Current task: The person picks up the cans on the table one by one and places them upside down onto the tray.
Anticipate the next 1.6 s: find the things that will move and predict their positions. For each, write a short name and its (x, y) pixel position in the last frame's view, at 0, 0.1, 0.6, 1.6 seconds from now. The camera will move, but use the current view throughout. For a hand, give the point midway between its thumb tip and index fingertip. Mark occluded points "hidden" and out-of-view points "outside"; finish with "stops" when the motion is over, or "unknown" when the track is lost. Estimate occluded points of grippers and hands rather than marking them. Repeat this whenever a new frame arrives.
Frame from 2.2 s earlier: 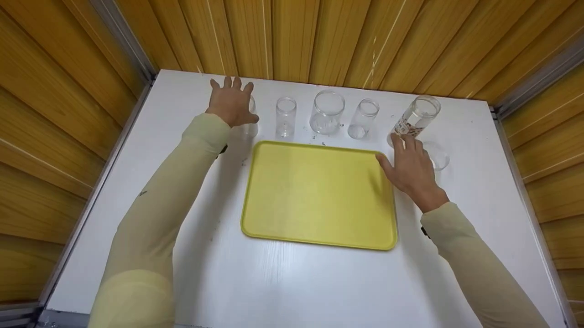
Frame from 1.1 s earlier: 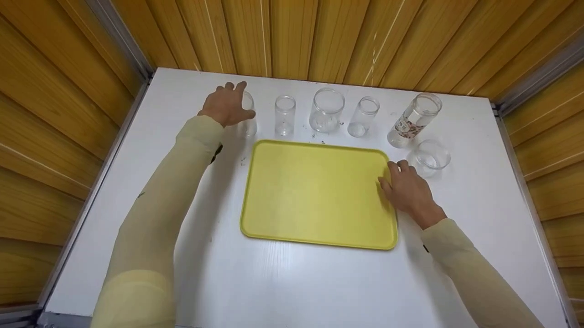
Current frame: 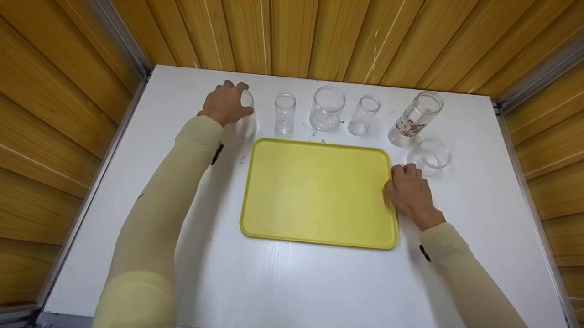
large wide clear jar: (239, 114) (240, 114) (240, 113) (240, 90)
left hand: (253, 101) (253, 101) (254, 102) (237, 72)

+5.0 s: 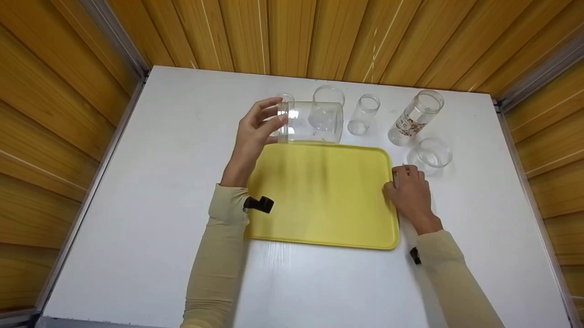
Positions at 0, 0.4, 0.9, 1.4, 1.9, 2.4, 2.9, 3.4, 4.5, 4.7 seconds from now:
large wide clear jar: (311, 122) (311, 129) (310, 133) (317, 138) (323, 140) (324, 142) (324, 144) (330, 143) (346, 143) (349, 143)
left hand: (288, 110) (289, 116) (288, 120) (295, 125) (301, 127) (303, 129) (296, 127) (282, 128) (261, 141) (260, 142)
right hand: (397, 179) (398, 175) (381, 154) (366, 140) (357, 140) (354, 141) (354, 142) (361, 142) (370, 139) (371, 139)

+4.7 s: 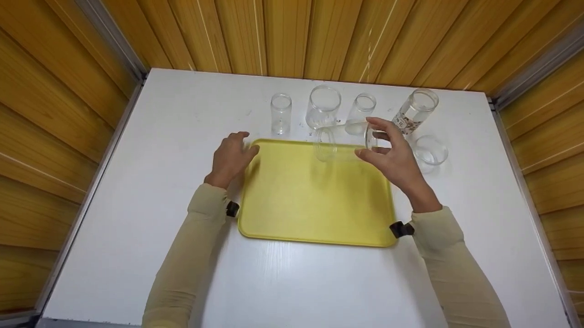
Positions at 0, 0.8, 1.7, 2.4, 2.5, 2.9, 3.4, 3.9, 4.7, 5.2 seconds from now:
large wide clear jar: (345, 141) (358, 142) (368, 150) stops
left hand: (257, 142) (254, 154) stops
right hand: (367, 137) (368, 136) (371, 144) (371, 147) (370, 148) (371, 146) (370, 146) (369, 145) (402, 132) (408, 144)

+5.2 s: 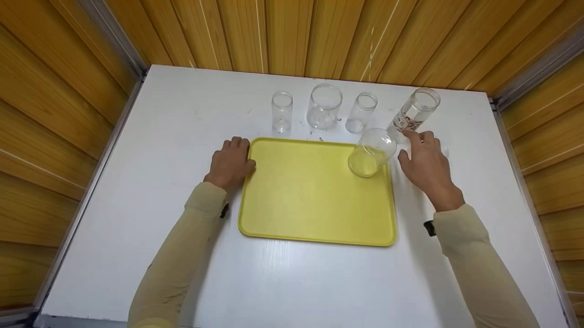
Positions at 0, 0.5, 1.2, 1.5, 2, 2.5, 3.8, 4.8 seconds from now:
left hand: (254, 156) (255, 156) (255, 156) (255, 156) (255, 156) (255, 154) (288, 99) (293, 103)
right hand: (409, 144) (401, 161) (395, 174) stops

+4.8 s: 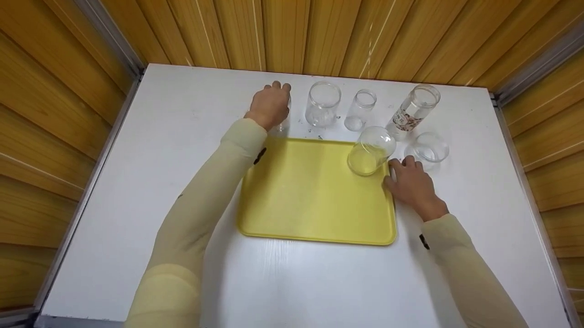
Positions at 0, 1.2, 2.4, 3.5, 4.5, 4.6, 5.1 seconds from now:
slim clear jar: (281, 111) (278, 112) (283, 108) (298, 120) (304, 127) stops
left hand: (291, 101) (283, 100) (279, 102) (281, 116) (284, 123) stops
right hand: (394, 172) (394, 172) (394, 172) (394, 172) (395, 173) (396, 171) (414, 141)

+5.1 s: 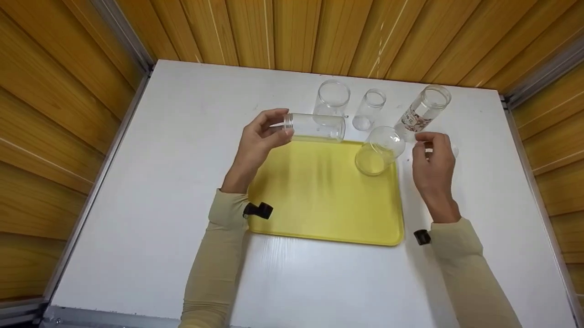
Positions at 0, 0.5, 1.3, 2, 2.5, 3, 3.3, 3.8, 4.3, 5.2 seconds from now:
slim clear jar: (316, 127) (321, 132) (326, 138) (332, 139) (338, 135) (342, 138) (341, 138) (340, 142) (336, 148) (334, 150)
left hand: (294, 124) (300, 129) (306, 134) (291, 131) (265, 139) (260, 151) stops
right hand: (423, 142) (381, 130) (354, 138) (357, 137) (362, 130) (356, 132) (351, 132) (343, 136) (335, 144) (332, 146)

